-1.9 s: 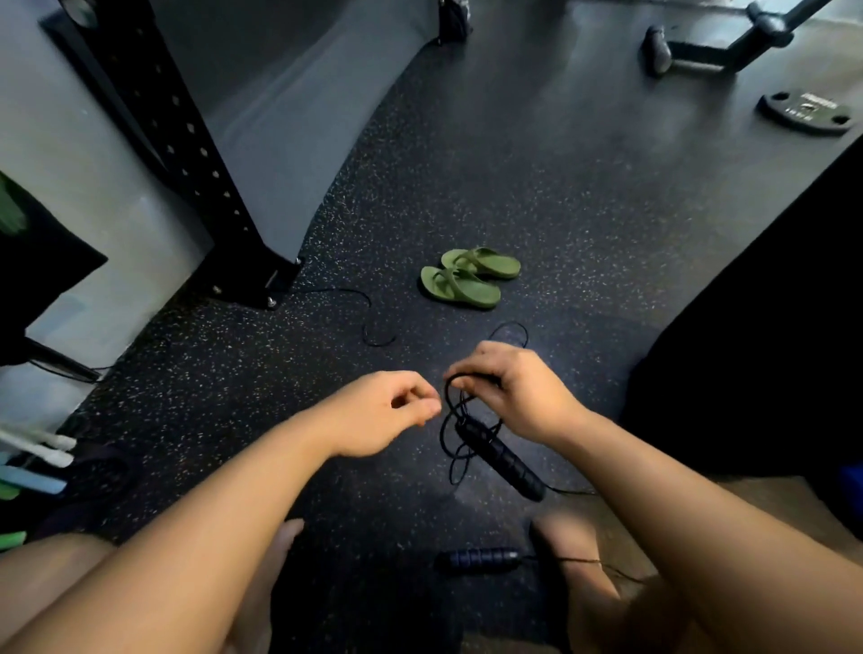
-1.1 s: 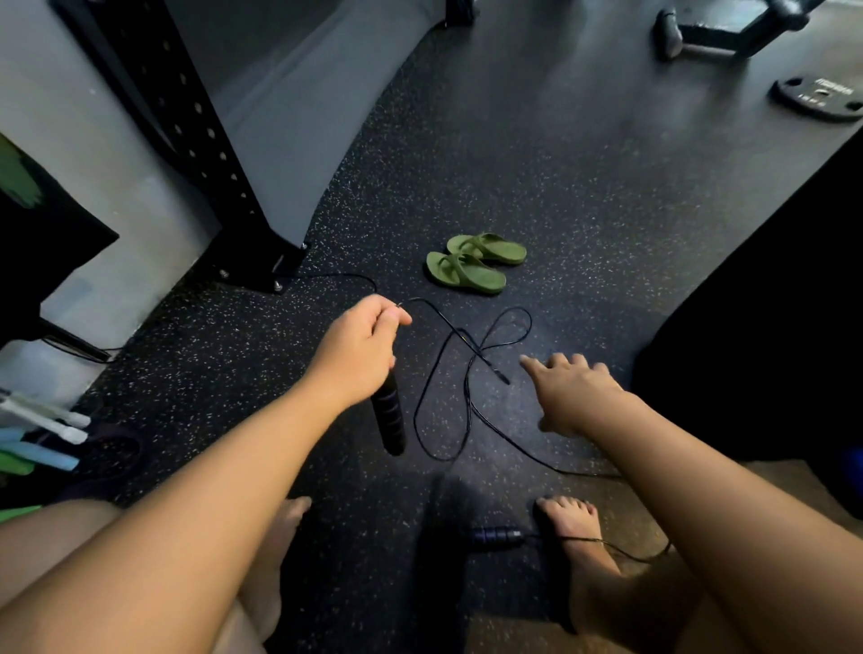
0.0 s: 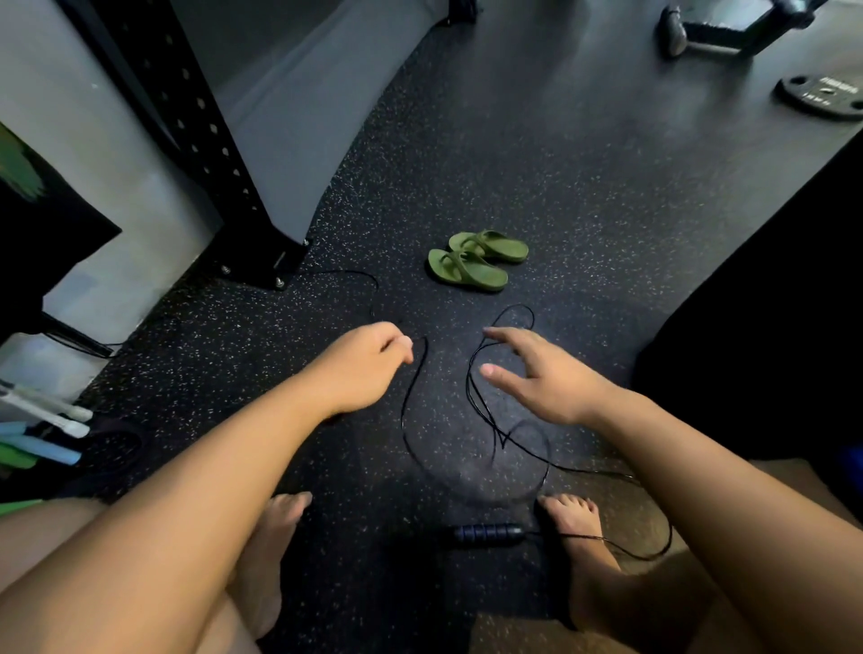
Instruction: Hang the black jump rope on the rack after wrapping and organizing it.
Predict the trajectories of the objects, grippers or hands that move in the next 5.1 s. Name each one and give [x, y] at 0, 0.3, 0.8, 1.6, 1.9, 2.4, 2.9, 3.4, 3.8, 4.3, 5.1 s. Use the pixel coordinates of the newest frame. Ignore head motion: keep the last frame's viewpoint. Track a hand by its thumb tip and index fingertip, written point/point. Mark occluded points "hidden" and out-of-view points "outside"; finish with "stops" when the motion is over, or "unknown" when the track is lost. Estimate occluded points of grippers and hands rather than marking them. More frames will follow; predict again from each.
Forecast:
black jump rope: [483, 411] [479, 422] [478, 425] [471, 422] [447, 408] [480, 427] [468, 410] [422, 389] [425, 409] [436, 411] [429, 426]
left hand: [406, 337]/[411, 362] [431, 354]/[434, 380] [451, 352]/[478, 411] [395, 281]/[463, 333] [345, 251]/[444, 288] [423, 303]/[470, 397] [380, 277]/[472, 391] [336, 253]/[422, 291] [456, 332]/[465, 422] [426, 300]/[463, 400] [423, 307]/[440, 366]
right hand: [484, 367]/[485, 336] [467, 369]/[466, 374] [456, 363]/[456, 362] [467, 358]/[464, 381] [453, 402]/[454, 416] [443, 386]/[449, 390] [476, 344]/[483, 367] [436, 418]/[442, 441] [438, 396]/[443, 410] [472, 361]/[486, 381] [432, 409]/[430, 424]

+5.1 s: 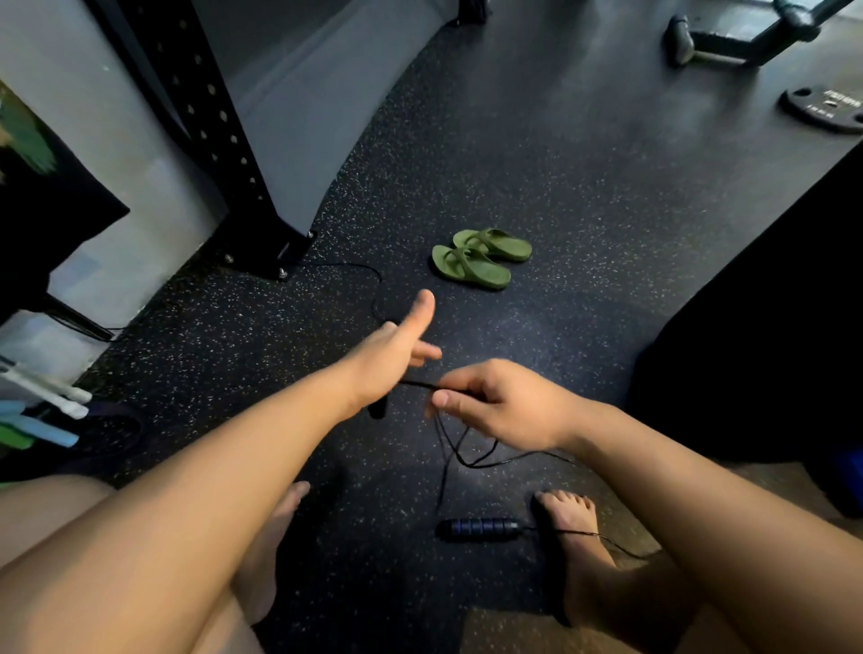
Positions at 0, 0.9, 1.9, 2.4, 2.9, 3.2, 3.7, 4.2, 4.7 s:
black jump rope: [434, 410] [421, 337] [441, 392] [426, 340] [418, 367] [429, 385] [449, 360] [405, 315] [397, 342]
left hand: [432, 290]/[446, 353] [310, 238]/[442, 283] [440, 295]/[467, 419] [320, 235]/[444, 296] [394, 254]/[441, 309] [453, 308]/[455, 413] [366, 244]/[435, 349] [295, 225]/[424, 270] [371, 245]/[429, 303]
right hand: [437, 393]/[434, 409] [455, 378]/[454, 392] [473, 346]/[483, 367] [463, 364]/[465, 401] [443, 402]/[450, 412] [455, 372]/[452, 383] [481, 343]/[495, 379] [461, 402]/[466, 430] [438, 428]/[446, 446]

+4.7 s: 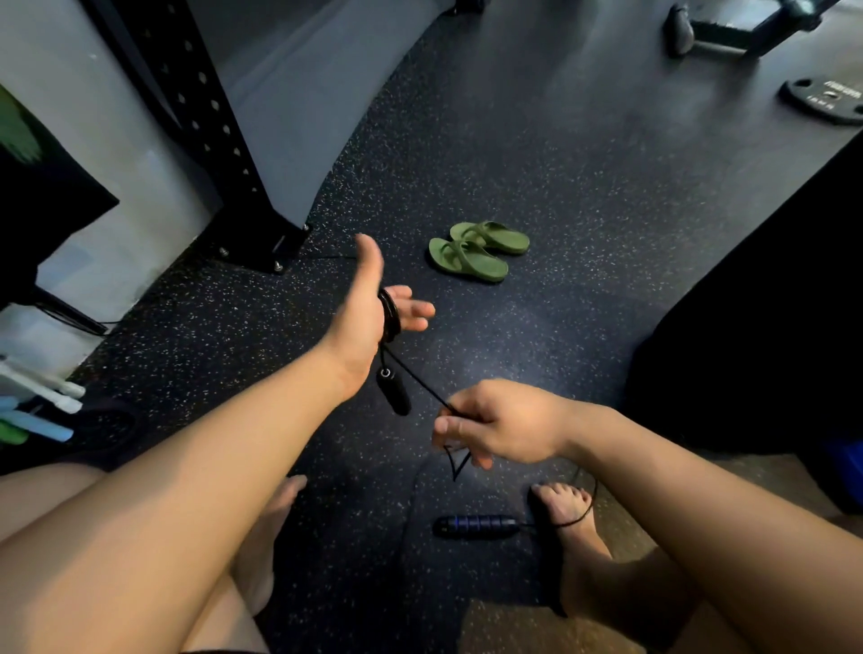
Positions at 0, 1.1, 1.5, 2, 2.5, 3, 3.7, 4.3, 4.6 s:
black jump rope: [391, 334] [419, 339] [431, 337] [429, 334] [433, 350] [430, 335] [428, 353] [437, 365] [440, 368]
left hand: [364, 235]/[424, 295] [344, 233]/[434, 319] [347, 227]/[438, 317] [357, 228]/[431, 320] [376, 238]/[444, 335] [355, 227]/[433, 320] [411, 255]/[452, 360] [438, 270]/[457, 381] [428, 261]/[453, 375]
right hand: [433, 421]/[441, 439] [490, 396]/[455, 384] [465, 382]/[461, 375] [495, 317]/[479, 310] [493, 354]/[494, 352] [506, 386]/[504, 353] [459, 366]/[452, 320] [469, 347]/[473, 353] [474, 335]/[465, 349]

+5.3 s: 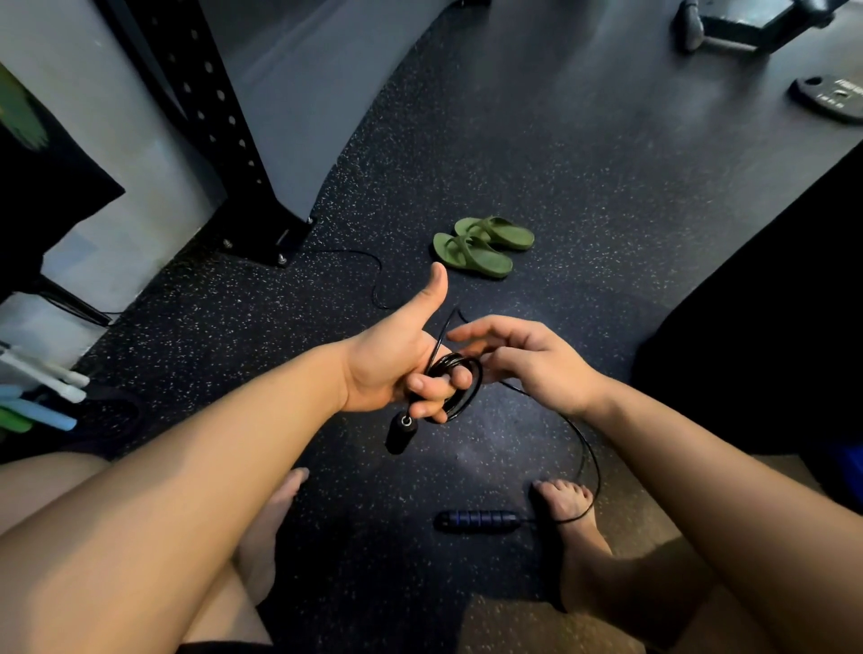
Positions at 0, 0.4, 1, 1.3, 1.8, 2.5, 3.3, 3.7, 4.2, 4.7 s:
black jump rope: [452, 378] [452, 378] [447, 345] [409, 301] [425, 379] [403, 305] [445, 379] [456, 343] [397, 304] [444, 392]
left hand: [442, 264]/[458, 391] [443, 264]/[457, 398] [397, 230]/[462, 337] [332, 208]/[434, 264] [460, 294]/[450, 404] [332, 210]/[425, 280] [466, 288]/[476, 392] [382, 226]/[459, 333] [355, 214]/[427, 274] [471, 293]/[463, 404]
right hand: [490, 364]/[450, 342] [484, 340]/[467, 299] [481, 350]/[481, 364] [458, 382]/[457, 405] [465, 348]/[474, 365] [482, 358]/[486, 390] [471, 333]/[489, 344] [488, 323]/[502, 351] [442, 385]/[452, 396] [453, 365]/[470, 355]

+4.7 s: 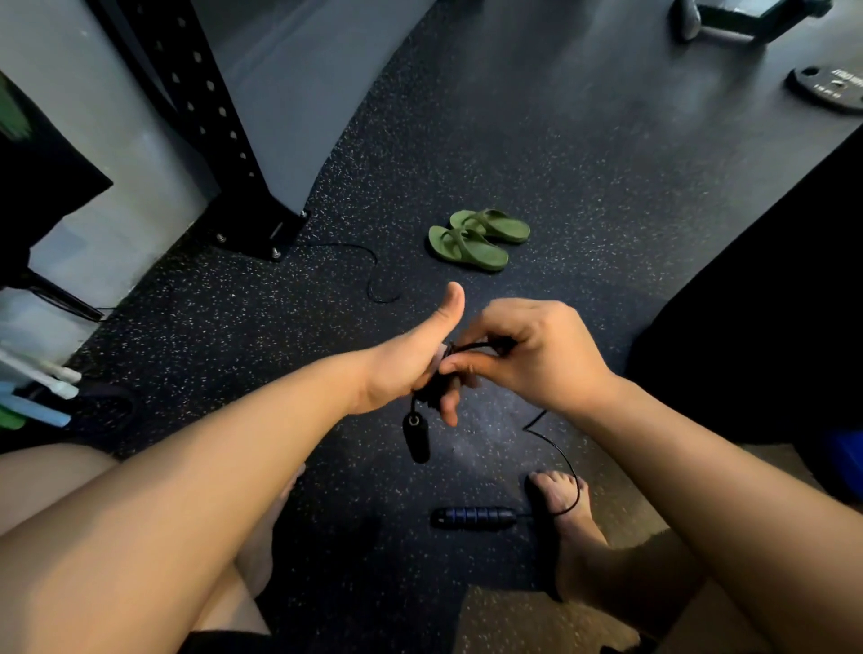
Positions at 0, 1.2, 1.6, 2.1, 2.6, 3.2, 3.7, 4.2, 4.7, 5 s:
black jump rope: [437, 383] [399, 291] [427, 357] [450, 389] [436, 316] [413, 316] [415, 324] [430, 349] [436, 381] [445, 383]
left hand: [463, 283]/[456, 396] [308, 191]/[430, 252] [455, 277]/[453, 353] [450, 281]/[461, 402] [341, 206]/[449, 300] [367, 225]/[453, 294] [380, 231]/[421, 281] [433, 263]/[475, 345] [466, 297]/[468, 400] [454, 285]/[457, 410]
right hand: [445, 356]/[463, 346] [446, 373]/[439, 386] [429, 387]/[431, 387] [450, 356]/[478, 345] [471, 360]/[479, 377] [441, 382]/[468, 395] [440, 398]/[442, 403] [437, 396]/[455, 410] [445, 363]/[465, 357] [456, 332]/[465, 343]

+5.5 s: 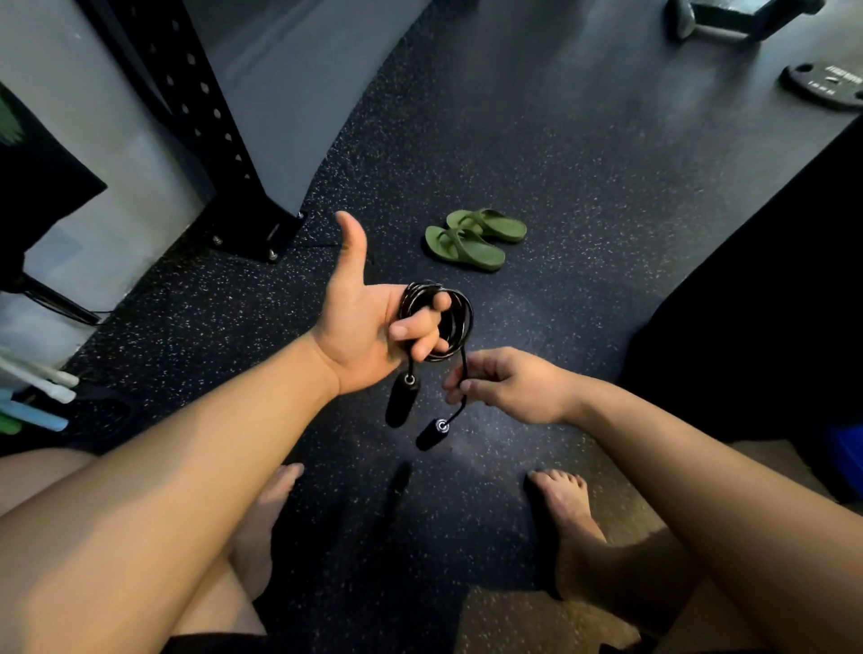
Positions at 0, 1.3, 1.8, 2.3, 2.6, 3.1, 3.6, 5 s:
black jump rope: [437, 324] [434, 392] [433, 361] [424, 347] [426, 328] [301, 325] [94, 416] outside
left hand: [346, 216]/[447, 318] [457, 290]/[449, 425] [419, 244]/[446, 376] [411, 227]/[431, 356] [410, 213]/[426, 336] [279, 221]/[300, 312] [40, 415]/[31, 384] outside
right hand: [462, 386]/[451, 391] [462, 362]/[463, 359] [468, 369]/[466, 380] [446, 354]/[428, 332] [441, 328]/[433, 317] [314, 319]/[333, 315] [89, 411]/[98, 407] outside

